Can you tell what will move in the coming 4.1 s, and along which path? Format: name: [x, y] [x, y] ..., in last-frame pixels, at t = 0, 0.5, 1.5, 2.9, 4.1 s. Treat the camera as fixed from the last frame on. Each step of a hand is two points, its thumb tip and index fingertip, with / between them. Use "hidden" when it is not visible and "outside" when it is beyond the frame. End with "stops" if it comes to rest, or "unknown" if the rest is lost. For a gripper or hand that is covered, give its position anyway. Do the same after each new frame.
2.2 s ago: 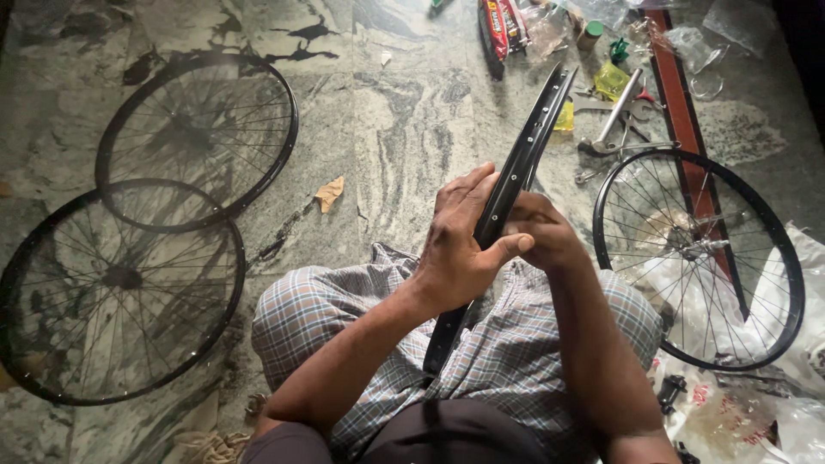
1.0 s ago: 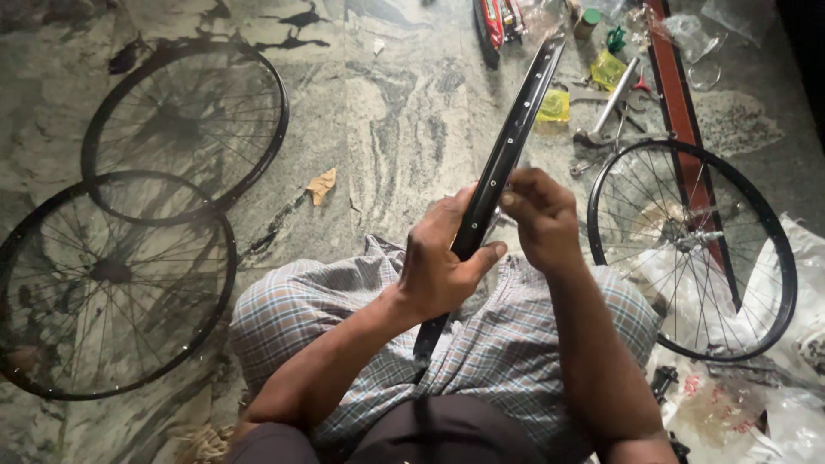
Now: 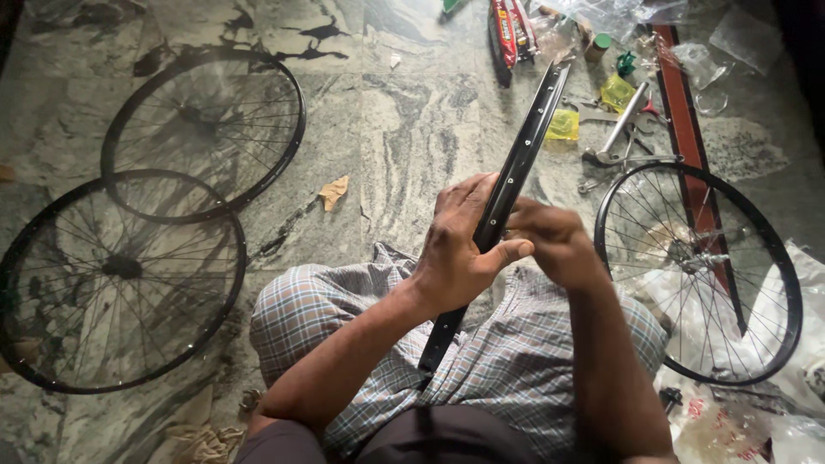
black bicycle wheel with silver hub: [496, 220] [500, 214] [492, 220] [481, 224] [479, 232]
left hand: [528, 250]/[499, 177] [530, 249]/[503, 172] [517, 241]/[491, 172] [508, 236]/[476, 164] [506, 239]/[485, 174]
right hand: [514, 244]/[504, 230] [487, 209]/[512, 219] [495, 237]/[488, 200] [492, 221]/[476, 184] [486, 216]/[489, 195]

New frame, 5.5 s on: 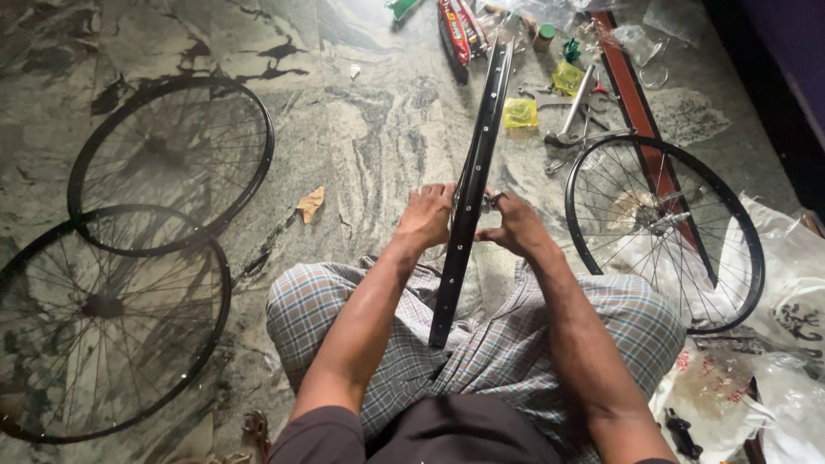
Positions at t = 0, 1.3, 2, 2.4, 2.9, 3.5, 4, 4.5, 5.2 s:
black bicycle wheel with silver hub: [472, 200] [471, 199] [471, 200] [471, 201] [475, 193] [484, 137] [518, 151] [670, 150] [682, 213]
small round metal spoke wrench: [494, 200] hidden hidden hidden hidden hidden [657, 135] [801, 182] [686, 192]
left hand: [459, 235]/[451, 190] [432, 178]/[432, 181] [433, 179]/[430, 177] [429, 182]/[430, 182] [432, 174]/[424, 181] [500, 207]/[486, 201] [541, 230]/[520, 216] [545, 261]/[530, 244] [629, 273]/[616, 264]
right hand: [477, 239]/[482, 190] [495, 187]/[492, 202] [495, 190]/[491, 202] [492, 191]/[489, 204] [513, 166]/[511, 178] [532, 131]/[532, 135] [616, 152]/[637, 137] [759, 175]/[785, 177] [763, 293]/[755, 303]

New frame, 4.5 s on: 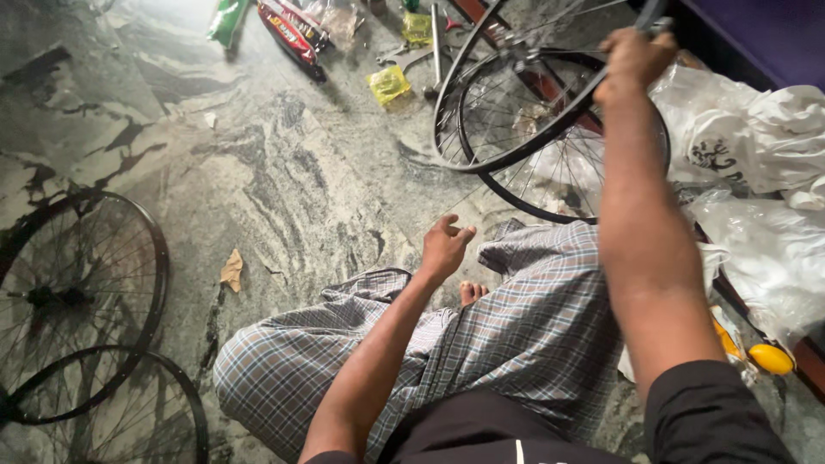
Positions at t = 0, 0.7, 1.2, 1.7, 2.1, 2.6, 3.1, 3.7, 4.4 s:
black bicycle wheel with silver hub: [535, 52] [581, 104] [565, 122] stops
black bicycle wheel with black hub: [54, 299] [54, 299] [54, 299] [54, 299] [54, 299] [54, 299] [56, 353] [270, 283] [271, 273]
small round metal spoke wrench: [660, 26] [546, 110] [447, 183] [160, 379] [139, 359] [175, 346] [181, 352] [254, 273] [298, 267]
left hand: [472, 229]/[454, 217] [557, 195]/[544, 189] [455, 211]/[453, 194] [216, 354]/[185, 344] [188, 330]/[175, 321] [162, 348]/[172, 340] [156, 362]/[165, 355] [246, 312]/[247, 314] [203, 368]/[202, 379]
right hand: [619, 40]/[644, 27] [687, 145]/[686, 155] [437, 206]/[433, 184] [175, 406]/[146, 388] [141, 385]/[130, 373] [178, 359]/[186, 356] [179, 355]/[182, 348] [247, 272]/[258, 271] [290, 264]/[302, 268]

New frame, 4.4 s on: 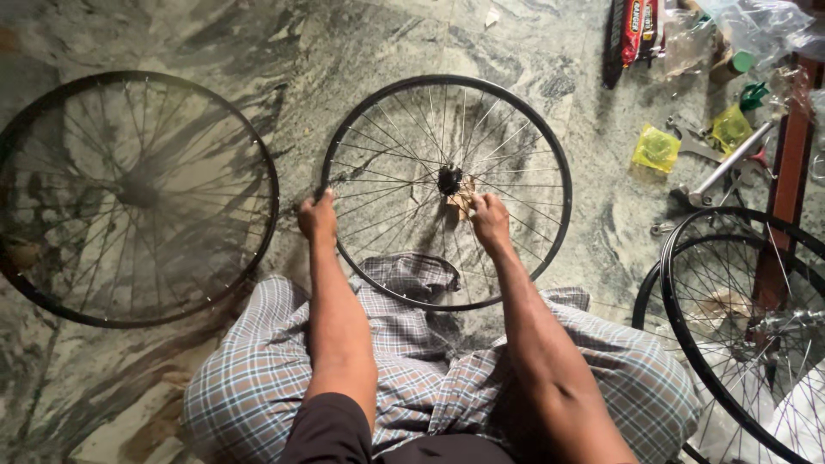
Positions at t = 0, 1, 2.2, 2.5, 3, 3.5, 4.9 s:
black bicycle wheel with black hub: [450, 180] outside outside outside outside [760, 451] [772, 418]
small round metal spoke wrench: [474, 201] outside [547, 369] [541, 352] [523, 358] [506, 357] [505, 359]
left hand: [331, 185]/[316, 189] [520, 213]/[513, 177] [531, 258]/[517, 231] [531, 239]/[529, 207] [541, 249]/[540, 210] [542, 234]/[527, 216] [539, 236]/[531, 216]
right hand: [476, 194]/[473, 203] outside [554, 373]/[554, 357] [545, 367]/[544, 351] [529, 359]/[523, 342] [512, 361]/[514, 350] [509, 371]/[504, 345]

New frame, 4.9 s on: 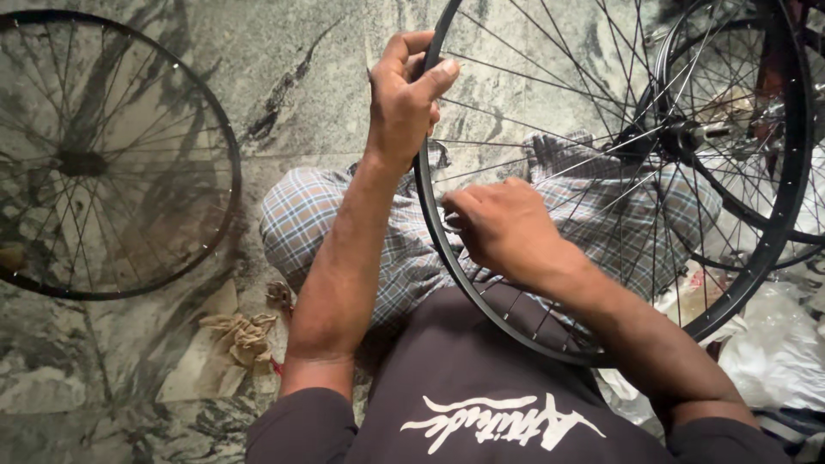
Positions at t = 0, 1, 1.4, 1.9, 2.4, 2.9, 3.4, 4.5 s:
black bicycle wheel with black hub: [668, 139] [643, 136] [631, 142] [632, 143] [646, 136] [653, 130] [647, 132] [651, 147]
small round metal spoke wrench: [451, 218] [486, 202] [459, 216] [464, 222] [455, 224] [452, 221] [449, 218] [469, 239]
left hand: [452, 65]/[441, 45] [442, 67]/[431, 43] [448, 65]/[436, 42] [450, 65]/[436, 42] [448, 72]/[435, 49] [445, 74]/[433, 48] [442, 73]/[431, 49] [449, 60]/[427, 30]
right hand: [459, 228]/[446, 203] [479, 220]/[493, 207] [454, 227]/[471, 212] [470, 226]/[463, 214] [463, 224]/[452, 202] [464, 228]/[455, 205] [465, 229]/[449, 203] [462, 248]/[477, 238]

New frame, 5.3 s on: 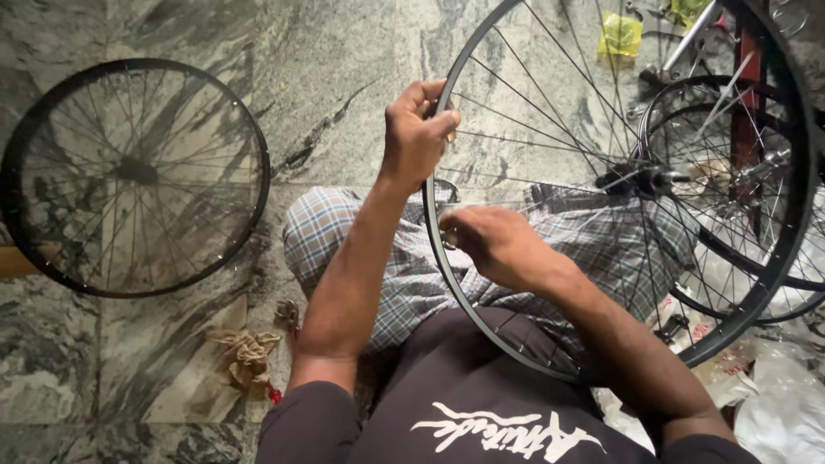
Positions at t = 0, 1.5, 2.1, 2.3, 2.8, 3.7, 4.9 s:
black bicycle wheel with black hub: [637, 179] [620, 169] [640, 172] [638, 168] [633, 174] [612, 172] [615, 173]
small round metal spoke wrench: [447, 237] [443, 223] [454, 227] [461, 230] [440, 222] [458, 209] [449, 214]
left hand: [456, 115]/[453, 89] [460, 109]/[448, 67] [477, 103]/[462, 57] [473, 99]/[460, 53] stops
right hand: [457, 241]/[450, 233] [442, 241]/[440, 215] [465, 236]/[452, 210] [465, 250]/[454, 212] [450, 236]/[443, 213] [455, 225]/[466, 213] [453, 224]/[454, 210]

